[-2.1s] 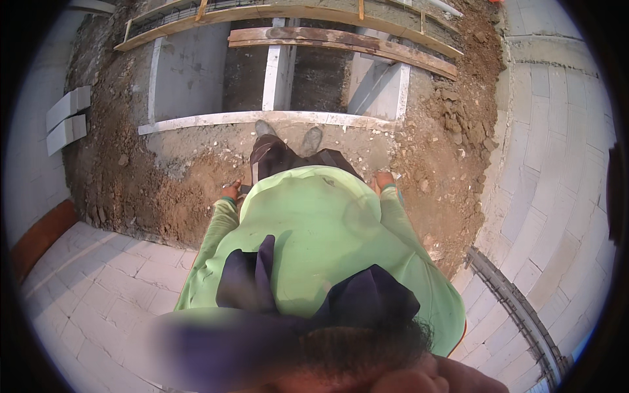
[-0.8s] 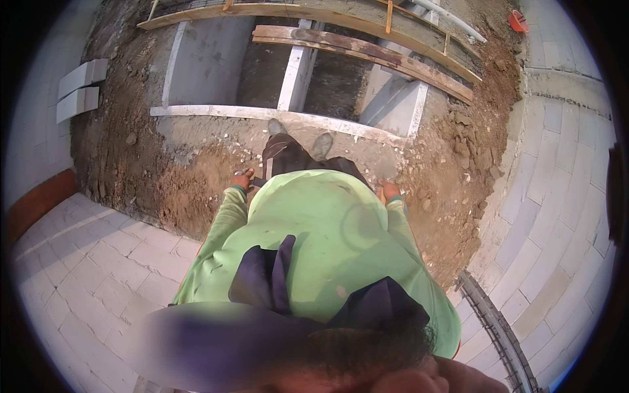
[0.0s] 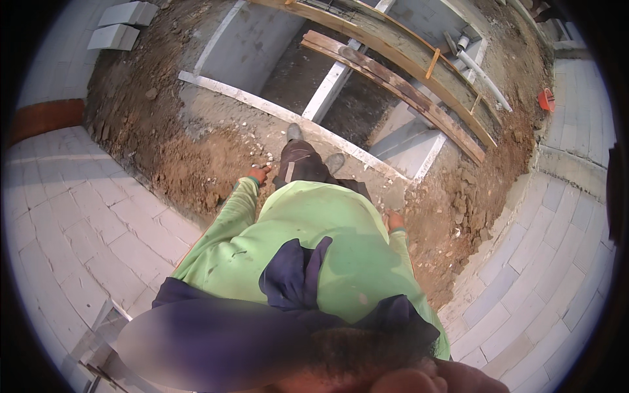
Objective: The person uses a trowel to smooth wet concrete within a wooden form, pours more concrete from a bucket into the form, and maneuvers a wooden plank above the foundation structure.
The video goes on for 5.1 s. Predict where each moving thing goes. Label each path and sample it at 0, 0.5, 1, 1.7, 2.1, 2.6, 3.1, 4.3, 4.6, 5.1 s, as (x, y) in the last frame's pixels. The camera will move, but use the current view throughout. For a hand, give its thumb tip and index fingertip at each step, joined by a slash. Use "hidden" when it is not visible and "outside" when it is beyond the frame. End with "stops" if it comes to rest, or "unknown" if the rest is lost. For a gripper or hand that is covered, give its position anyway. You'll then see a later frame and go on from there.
trowel with wooden handle: (390, 200) (392, 198) (392, 200) (383, 190) (402, 173) (404, 130) (410, 71) (371, 45) (375, 47) (347, 36)
small dark metal hand tool: hidden hidden hidden hidden (247, 146) (237, 134) (294, 66) (338, 59) (332, 59) (332, 60)
left hand: (271, 165)/(268, 169) (271, 175)/(267, 177) (269, 176)/(266, 176) (255, 177)/(251, 179) (253, 141)/(251, 145) (247, 128)/(243, 135) (307, 73)/(295, 69) (354, 68)/(338, 58) (349, 66)/(332, 58) (348, 66)/(331, 58)
right hand: (387, 209)/(384, 210) (388, 204)/(386, 209) (386, 208)/(384, 212) (378, 199)/(376, 202) (394, 185)/(393, 190) (397, 140)/(397, 143) (406, 77)/(406, 81) (365, 50)/(368, 49) (365, 50)/(369, 50) (350, 30)/(352, 33)

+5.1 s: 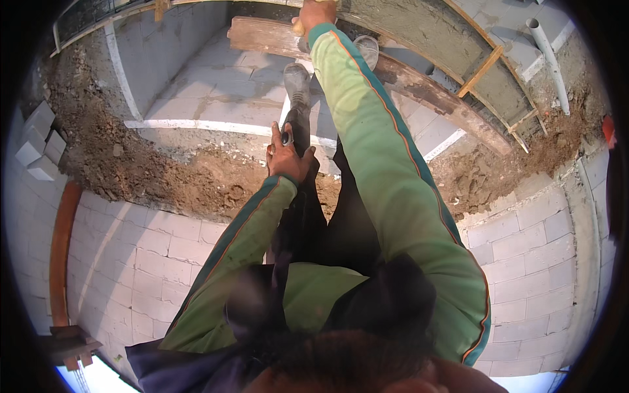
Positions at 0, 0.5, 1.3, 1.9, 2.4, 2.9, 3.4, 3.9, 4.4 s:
trowel with wooden handle: (307, 16) (327, 9) (310, 7) (318, 13) (300, 19) (369, 0) (381, 20) (371, 5) (364, 5)
right hand: (310, 2)/(318, 1) outside outside outside/(305, 2) (296, 9)/(295, 14) (351, 1)/(361, 8) (365, 29)/(376, 27) (367, 11)/(376, 9) (375, 13)/(382, 16)

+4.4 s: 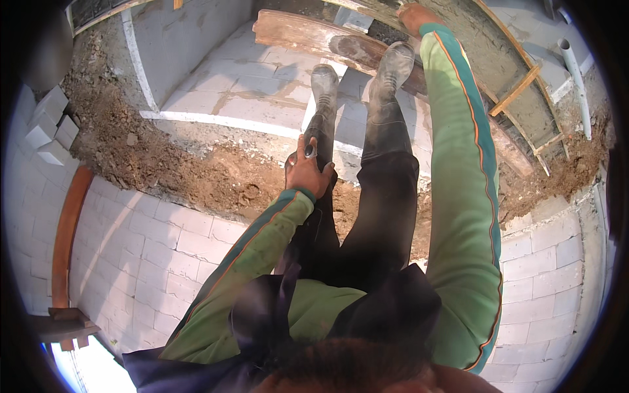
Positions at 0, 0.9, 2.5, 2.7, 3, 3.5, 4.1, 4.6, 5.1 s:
trowel with wooden handle: (403, 8) (439, 25) (443, 41) (396, 27) (404, 27) (372, 26) (316, 6) (334, 11) (355, 18)
right hand: (415, 18)/(420, 21) (437, 22)/(438, 30) (429, 31)/(425, 32) (402, 24)/(402, 26) (413, 19)/(405, 20) outside/(388, 1) outside outside (355, 9)/(350, 16)

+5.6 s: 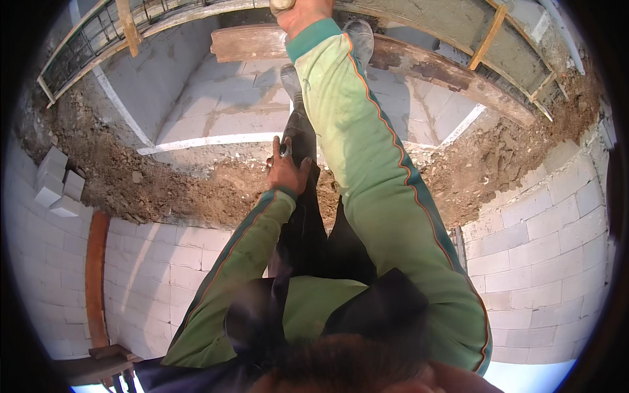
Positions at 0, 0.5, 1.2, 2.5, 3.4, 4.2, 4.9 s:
trowel with wooden handle: (282, 4) (403, 11) (355, 11) (318, 5) (366, 8) (278, 16) outside
small dark metal hand tool: (284, 148) (284, 148) (283, 145) (289, 147) (289, 148) (295, 148) (300, 148)
left hand: (309, 162)/(286, 139) (310, 159)/(287, 136) (308, 156)/(285, 134) (311, 160)/(289, 137) (311, 160)/(290, 139) (316, 161)/(293, 139) (322, 160)/(297, 139)
right hand: outside (410, 4)/outside (374, 0)/outside (311, 3)/(313, 3) outside outside/(273, 7) outside

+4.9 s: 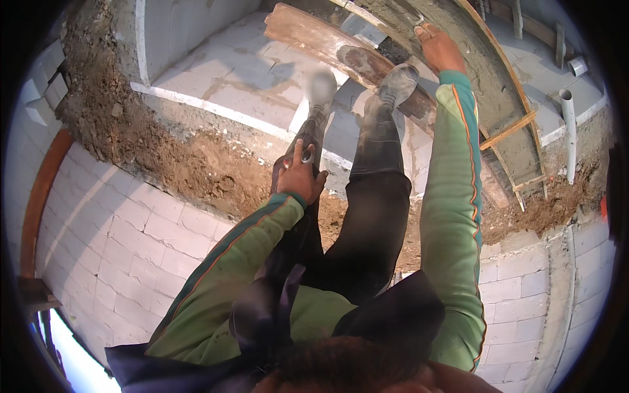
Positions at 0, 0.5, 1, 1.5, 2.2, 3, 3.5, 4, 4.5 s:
trowel with wooden handle: (417, 20) outside (443, 18) (421, 18) (444, 194) (367, 250) (321, 264) (291, 248) (283, 224)
small dark metal hand tool: (308, 155) (309, 155) (307, 155) (307, 152) (246, 153) (202, 178) (186, 188) (178, 169) (171, 146)
left hand: (325, 175)/(308, 145) (325, 176)/(309, 148) (324, 174)/(308, 146) (323, 173)/(307, 149) (264, 167)/(253, 147) (223, 213)/(224, 202) (197, 195)/(195, 184) (161, 161)/(160, 154) (180, 155)/(179, 139)
right hand: (415, 22)/(421, 17) (407, 0)/outside (435, 28)/(442, 26) (419, 35)/(427, 31) (432, 207)/(432, 206) (376, 243)/(379, 242) (325, 258)/(327, 256) (297, 245)/(295, 243) (275, 219)/(274, 218)

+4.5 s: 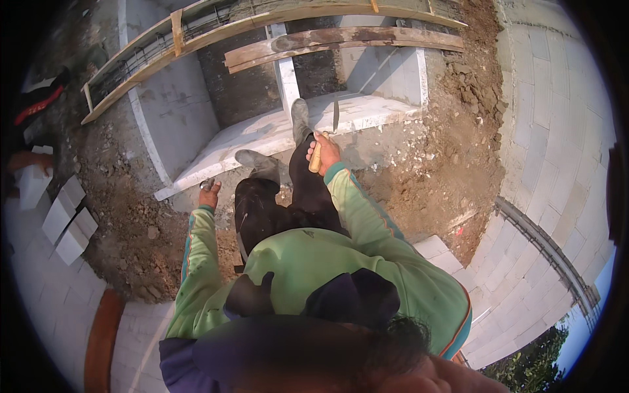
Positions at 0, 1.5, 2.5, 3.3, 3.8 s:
trowel with wooden handle: (326, 134) (342, 62) (349, 71) (333, 80) (363, 69)
stacked reddish-brown wooden planks: (340, 38) (317, 48) (295, 64) (298, 65) (278, 65)
small dark metal hand tool: (207, 184) (219, 82) (213, 118) hidden hidden
left hand: (218, 183)/(213, 179) (230, 73)/(227, 75) (213, 97)/(215, 105) (202, 97)/(208, 92) (241, 78)/(242, 77)
right hand: (316, 133)/(317, 139) (341, 54)/(341, 60) (353, 62)/(351, 66) (334, 70)/(332, 72) (366, 60)/(363, 59)

